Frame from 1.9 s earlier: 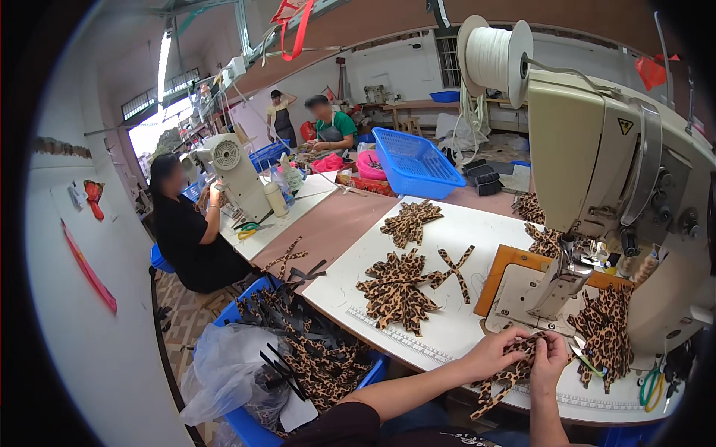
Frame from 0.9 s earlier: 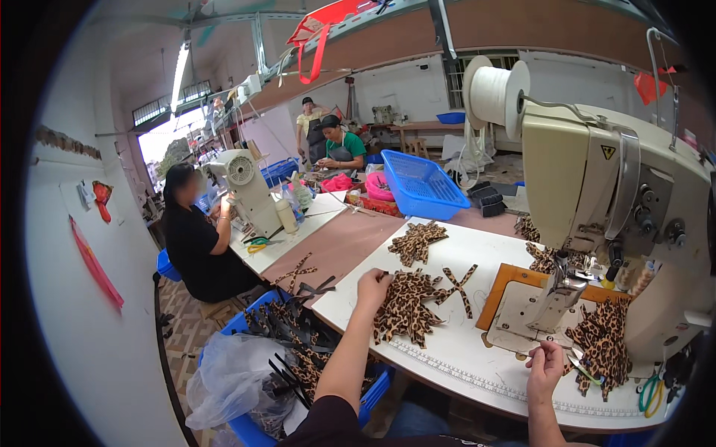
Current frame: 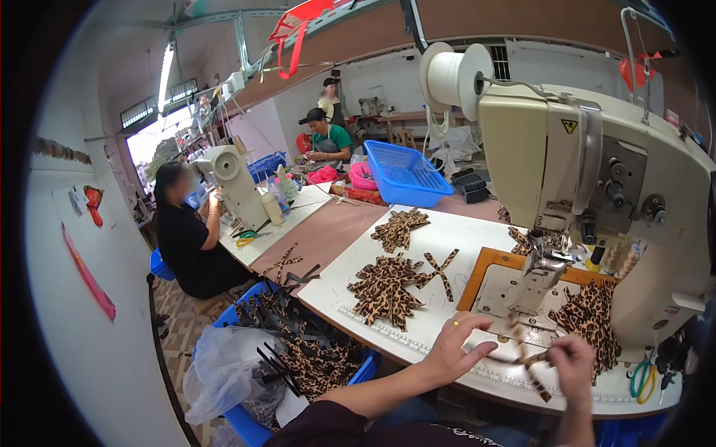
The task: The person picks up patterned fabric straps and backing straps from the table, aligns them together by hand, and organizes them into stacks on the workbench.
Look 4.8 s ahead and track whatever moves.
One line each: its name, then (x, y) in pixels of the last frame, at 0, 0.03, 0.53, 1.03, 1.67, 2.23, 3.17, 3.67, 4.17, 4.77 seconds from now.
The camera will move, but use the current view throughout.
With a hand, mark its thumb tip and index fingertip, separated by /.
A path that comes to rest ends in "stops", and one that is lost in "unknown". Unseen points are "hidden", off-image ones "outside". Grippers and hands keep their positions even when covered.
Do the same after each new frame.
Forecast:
leopard-print crossed strap: (526, 359) (541, 348) (599, 304) hidden hidden hidden hidden hidden hidden hidden
thread snips with green and blue handles: (569, 355) (569, 355) (569, 355) (569, 355) (572, 360) (584, 356) (568, 355) (567, 354) (571, 353) (572, 349)
bunch of black-backed leopard straps: hidden hidden hidden hidden hidden hidden (304, 370) (259, 325) (395, 317) (485, 328)
left hand: (491, 346)/(489, 326) (491, 345)/(489, 323) (470, 349)/(470, 345) (468, 355)/(469, 353) (471, 361)/(470, 359) (366, 352)/(365, 351) (302, 362)/(306, 352) (270, 317)/(266, 309) (388, 294)/(385, 280) (481, 328)/(494, 292)
right hand: (551, 349)/(551, 346) (566, 341)/(567, 338) (606, 315)/(608, 305) (558, 401)/(556, 398) (571, 383)/(570, 380) (571, 369)/(568, 365) (569, 354)/(568, 348) (568, 351)/(566, 345) (575, 347)/(575, 342) (532, 336)/(537, 321)

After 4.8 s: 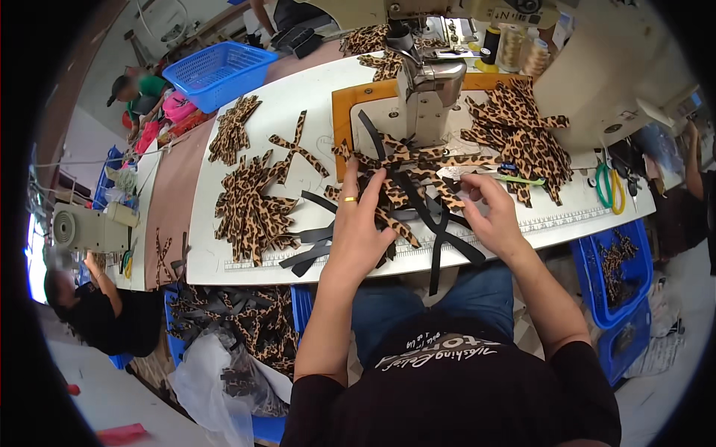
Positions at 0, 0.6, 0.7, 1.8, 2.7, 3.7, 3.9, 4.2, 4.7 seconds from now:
bunch of black-backed leopard straps: (397, 201) (394, 199) (391, 198) (386, 218) stops
leopard-print crossed strap: hidden hidden hidden (384, 187) (311, 228) (333, 254) (332, 257) (328, 255) (341, 264)
left hand: (394, 225)/(381, 170) (383, 230)/(378, 183) (376, 227)/(372, 184) (392, 231)/(377, 198) (311, 232)/(315, 223) (350, 259)/(352, 257) (351, 262)/(354, 261) (350, 262)/(353, 260) (359, 270)/(361, 266)
right hand: (468, 201)/(465, 179) (464, 227)/(455, 201) (479, 219)/(464, 192) (402, 262)/(386, 239) (403, 205)/(396, 181) (402, 228)/(395, 227) (404, 234)/(398, 232) (407, 220)/(400, 219) (427, 223)/(420, 218)

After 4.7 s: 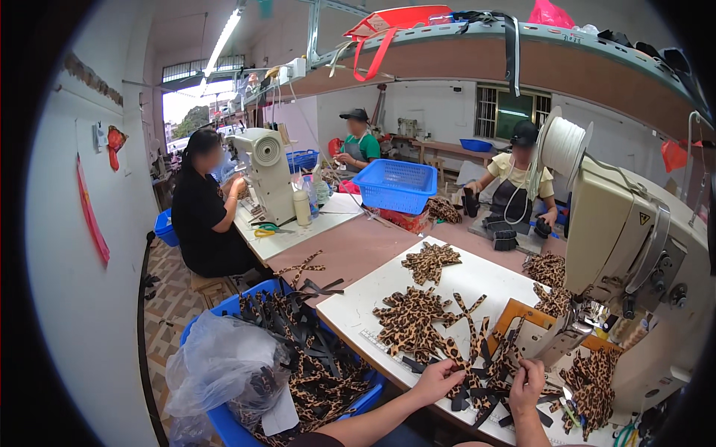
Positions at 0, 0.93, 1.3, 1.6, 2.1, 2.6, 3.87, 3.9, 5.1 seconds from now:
leopard-print crossed strap: (455, 361) (468, 331) (462, 330) (476, 344) (481, 360) (520, 352) hidden hidden hidden
leopard-print crossed strap: hidden (508, 331) (514, 318) (483, 343) (486, 358) (523, 352) hidden hidden (422, 286)
left hand: (462, 371)/(463, 371) (465, 340)/(467, 333) (459, 332)/(463, 324) (472, 347)/(479, 328) (471, 355)/(479, 345) (503, 365)/(510, 356) (471, 365)/(473, 356) (470, 365)/(472, 356) (408, 281)/(402, 264)
right hand: (522, 370)/(523, 363) (521, 340)/(523, 334) (533, 340)/(533, 334) (498, 367)/(498, 362) (493, 386)/(495, 378) (515, 373)/(517, 368) (524, 345)/(527, 341) (526, 342)/(529, 338) (514, 346)/(516, 341)

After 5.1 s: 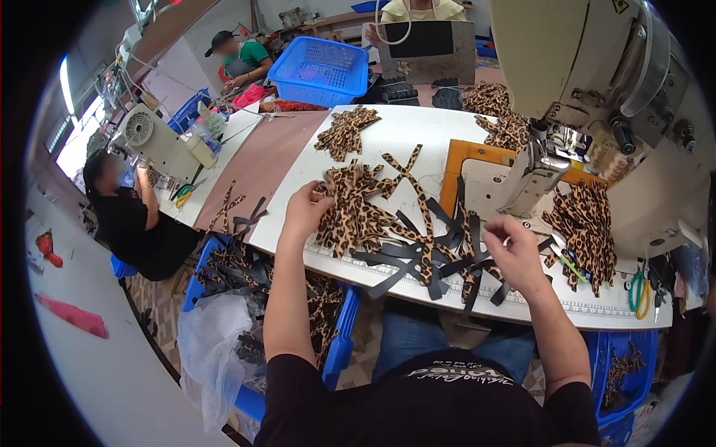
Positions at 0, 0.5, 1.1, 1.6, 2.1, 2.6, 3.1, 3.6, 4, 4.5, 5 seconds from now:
leopard-print crossed strap: (428, 240) (428, 240) (428, 240) (439, 223) (457, 223) (448, 219) (456, 227) (349, 194) hidden hidden hidden
leopard-print crossed strap: hidden hidden hidden hidden hidden hidden hidden (428, 251) (428, 251) (434, 250) (443, 233)
left hand: (330, 199)/(317, 182) (359, 226)/(351, 203) (395, 236)/(394, 226) (440, 226)/(441, 213) (427, 217)/(448, 218) (441, 228)/(445, 221) (451, 235)/(452, 230) (326, 197)/(310, 184) (432, 250)/(421, 227) (431, 259)/(424, 256) (420, 252)/(415, 244)
right hand: (486, 238)/(486, 230) (447, 189)/(449, 181) (460, 229)/(461, 212) (459, 230)/(458, 218) (467, 226)/(462, 213) (463, 218)/(456, 216) (461, 232)/(458, 233) (464, 228)/(460, 226) (465, 218)/(462, 216) (446, 261)/(447, 245) (445, 242)/(450, 233)

